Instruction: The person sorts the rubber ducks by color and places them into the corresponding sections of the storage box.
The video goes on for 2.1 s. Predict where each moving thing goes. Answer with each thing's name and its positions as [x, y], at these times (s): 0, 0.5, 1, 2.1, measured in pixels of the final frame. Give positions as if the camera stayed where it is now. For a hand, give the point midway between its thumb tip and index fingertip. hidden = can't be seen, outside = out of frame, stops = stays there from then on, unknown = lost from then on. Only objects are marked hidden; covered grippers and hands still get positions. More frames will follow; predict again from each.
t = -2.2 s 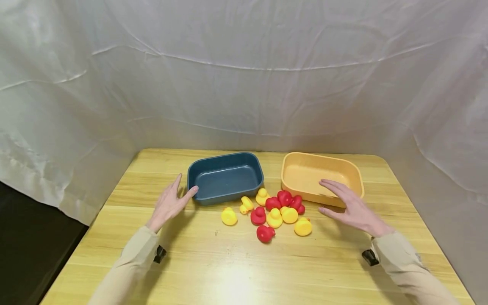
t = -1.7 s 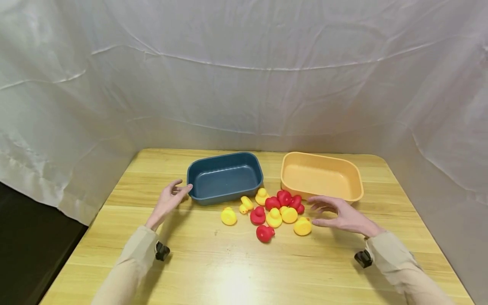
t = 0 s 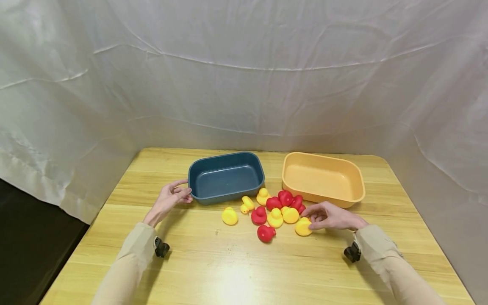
yellow rubber duck: [303, 226] [304, 221] [297, 207] [264, 182]
right hand: [306, 223] [307, 218] [300, 205] [268, 180]

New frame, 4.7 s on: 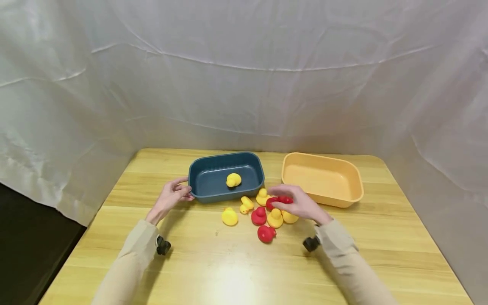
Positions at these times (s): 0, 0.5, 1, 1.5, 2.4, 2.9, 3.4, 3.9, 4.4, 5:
yellow rubber duck: [291, 217] [291, 217] [291, 217] [291, 222] [292, 225] [292, 226] [293, 223] [289, 211] [278, 199] [266, 187]
right hand: [270, 198] [295, 211] [296, 214] [297, 216] [292, 223] [293, 224] [294, 220] [289, 210] [280, 198] [267, 186]

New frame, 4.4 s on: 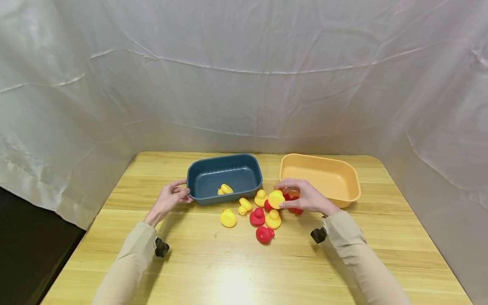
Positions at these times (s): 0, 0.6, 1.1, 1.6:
yellow rubber duck: [276, 199] [263, 188] [256, 181] [250, 177]
right hand: [277, 198] [265, 187] [257, 179] [251, 175]

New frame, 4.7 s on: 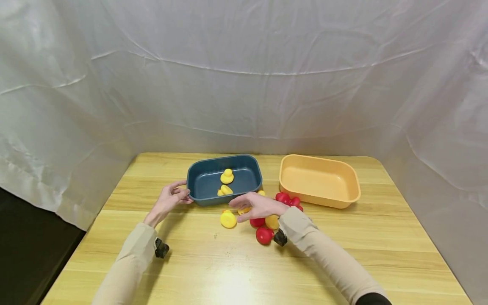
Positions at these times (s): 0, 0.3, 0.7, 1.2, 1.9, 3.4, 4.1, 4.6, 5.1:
yellow rubber duck: [228, 219] [228, 219] [228, 220] [228, 223] [228, 224] [224, 216] [222, 201] [226, 190] [233, 181]
right hand: [234, 213] [233, 215] [232, 218] [232, 220] [229, 219] [226, 212] [227, 198] [231, 187] [238, 179]

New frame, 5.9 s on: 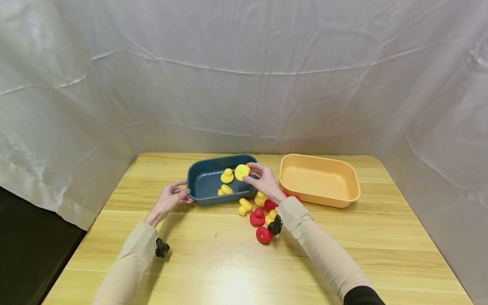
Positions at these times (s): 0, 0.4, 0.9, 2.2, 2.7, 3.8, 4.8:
yellow rubber duck: [242, 173] [232, 183] stops
yellow rubber duck: [245, 207] [245, 207] [245, 207] [243, 207] [240, 213] stops
right hand: [247, 171] [248, 170] [248, 183] [247, 205] [243, 210] [240, 215] [238, 212]

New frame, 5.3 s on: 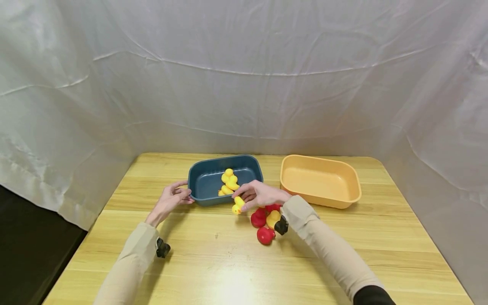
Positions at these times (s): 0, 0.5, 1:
yellow rubber duck: [238, 205] [238, 195] [241, 183]
right hand: [239, 204] [239, 194] [242, 182]

